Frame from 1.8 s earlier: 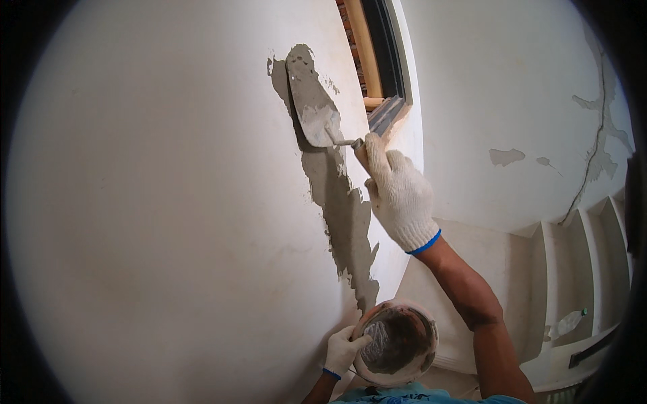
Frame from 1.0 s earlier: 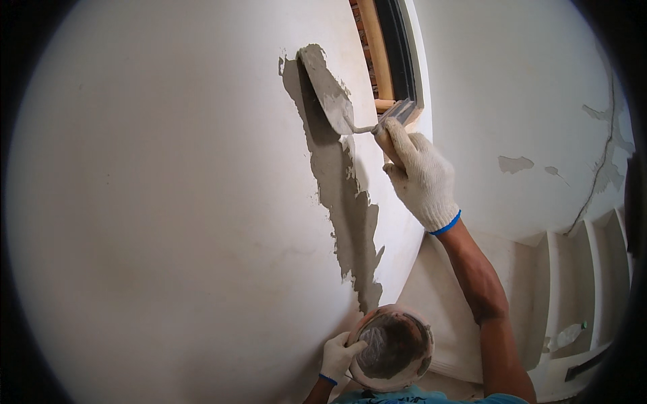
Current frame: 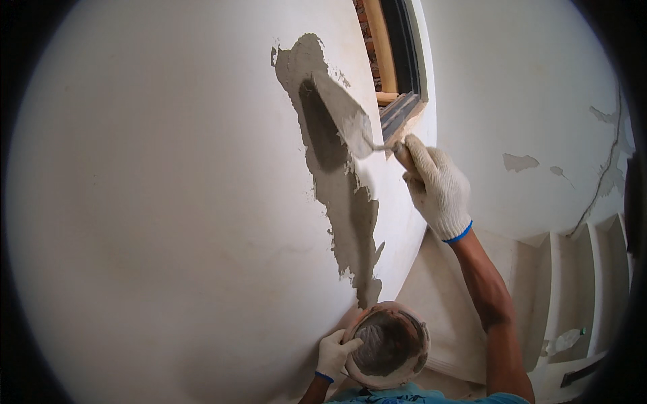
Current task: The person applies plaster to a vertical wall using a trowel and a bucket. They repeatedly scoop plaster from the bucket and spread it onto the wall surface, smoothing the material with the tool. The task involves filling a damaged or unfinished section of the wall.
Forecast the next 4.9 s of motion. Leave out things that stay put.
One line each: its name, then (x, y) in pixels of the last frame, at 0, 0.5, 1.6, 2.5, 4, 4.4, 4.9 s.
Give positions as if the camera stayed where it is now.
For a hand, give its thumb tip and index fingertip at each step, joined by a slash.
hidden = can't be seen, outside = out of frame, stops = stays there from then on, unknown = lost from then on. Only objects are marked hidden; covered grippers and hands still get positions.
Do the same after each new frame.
metal trowel with wooden handle: (355, 129) (334, 140) (344, 106) (346, 105) (402, 215) (350, 125) (337, 101)
right hand: (412, 175)/(408, 138) (386, 181)/(382, 152) (407, 143)/(401, 110) (409, 134)/(400, 108) (435, 250)/(441, 216) (397, 169)/(403, 147) (382, 149)/(389, 128)

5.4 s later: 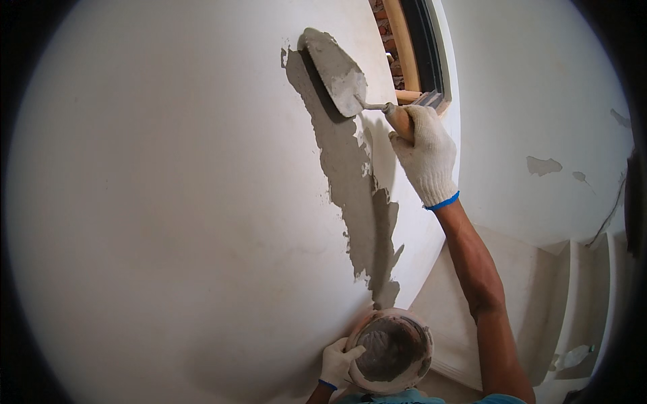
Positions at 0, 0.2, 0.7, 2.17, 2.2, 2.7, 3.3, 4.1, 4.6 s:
metal trowel with wooden handle: (346, 87) (344, 103) (352, 82) (354, 135) (353, 146) (343, 89) (353, 100) (363, 170) (347, 135)
right hand: (399, 133)/(403, 113) (400, 145)/(402, 129) (413, 121)/(412, 102) (417, 142)/(416, 133) (418, 148)/(417, 138) (410, 109)/(413, 100) (419, 120)/(417, 111) (421, 166)/(420, 161) (408, 145)/(413, 140)

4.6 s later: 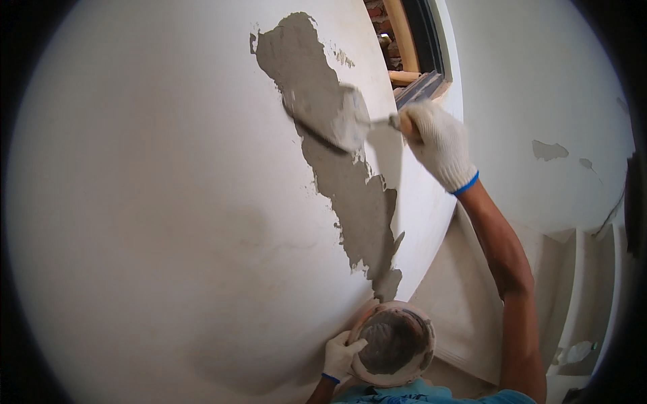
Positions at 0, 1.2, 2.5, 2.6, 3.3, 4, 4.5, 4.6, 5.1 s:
metal trowel with wooden handle: (340, 119) (343, 144) (371, 124) (362, 102) (322, 76) (367, 90) (336, 61) (334, 63) (348, 131)
right hand: (406, 129)/(411, 122) (414, 156)/(413, 147) (422, 158)/(429, 143) (418, 142)/(424, 124) (388, 111)/(392, 98) (426, 137)/(431, 122) (406, 90)/(406, 77) (406, 88)/(405, 78) (420, 127)/(418, 116)

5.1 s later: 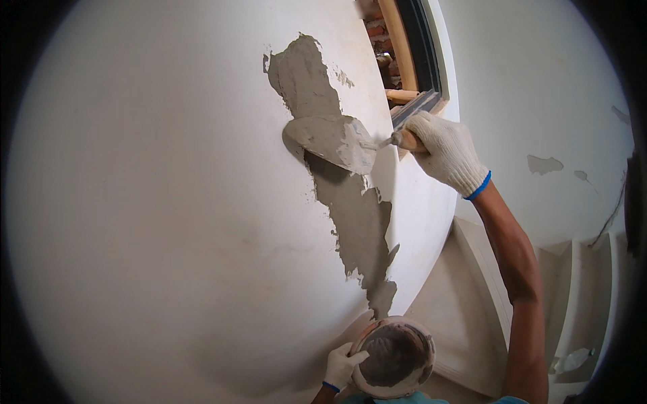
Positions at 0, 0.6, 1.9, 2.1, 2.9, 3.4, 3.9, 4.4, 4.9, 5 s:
metal trowel with wooden handle: (347, 141) (340, 114) (337, 83) (346, 115) (347, 138) (361, 64) (360, 121) (358, 97) (347, 78) (349, 104)
right hand: (414, 138)/(412, 127) (405, 127)/(404, 118) (408, 92)/(404, 85) (412, 109)/(409, 103) (420, 116)/(411, 108) (418, 90)/(418, 77) (418, 113)/(416, 102) (418, 110)/(412, 95) (410, 97)/(406, 85) (413, 113)/(409, 104)

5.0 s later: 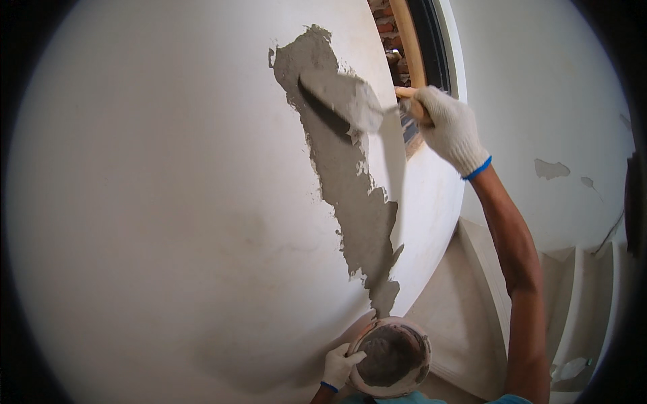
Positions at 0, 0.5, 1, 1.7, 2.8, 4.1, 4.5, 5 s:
metal trowel with wooden handle: (357, 103) (346, 94) (362, 128) (400, 291) (446, 360) (440, 403) outside (458, 400)
plaster-stained orange bucket: (389, 358) (389, 357) (390, 357) (391, 357) (408, 349) (413, 347) (413, 343) (414, 357)
left hand: (364, 354)/(364, 351) (364, 353)/(364, 350) (364, 353)/(364, 351) (365, 353)/(364, 353) (386, 337)/(382, 339) (396, 328)/(394, 328) (393, 325)/(393, 323) (402, 338)/(399, 336)
right hand: (422, 115)/(419, 106) (416, 111)/(414, 102) (422, 143)/(420, 133) (436, 287)/(440, 282) (465, 394)/(472, 367) outside outside outside

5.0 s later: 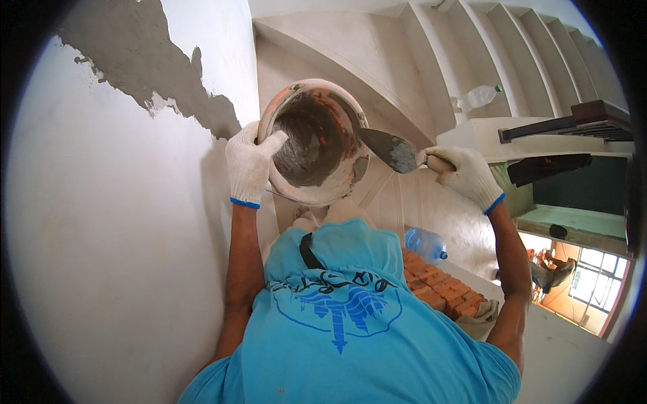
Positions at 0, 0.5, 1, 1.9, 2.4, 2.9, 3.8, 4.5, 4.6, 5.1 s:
metal trowel with wooden handle: (400, 155) (387, 167) (378, 182) (350, 174) (317, 181) (332, 162) (317, 145) (316, 150) (323, 137) (309, 131)
plaster-stained orange bucket: (313, 142) (316, 151) (315, 149) (319, 153) (324, 155) (324, 154) (321, 149) (314, 139) (314, 136) (319, 130)
left hand: (282, 134)/(275, 136) (290, 138)/(278, 141) (284, 136)/(274, 143) (290, 142)/(283, 143) (296, 145)/(286, 147) (292, 150)/(282, 147) (284, 144)/(279, 146) (270, 137)/(269, 139) (269, 135)/(268, 140) (279, 133)/(276, 139)
right hand: (440, 173)/(432, 153) (425, 172)/(418, 163) (413, 182)/(410, 184) (388, 168)/(381, 165) (354, 175)/(352, 170) (363, 161)/(365, 158) (351, 147)/(351, 139) (353, 154)/(349, 148) (359, 146)/(355, 139) (347, 156)/(346, 142)

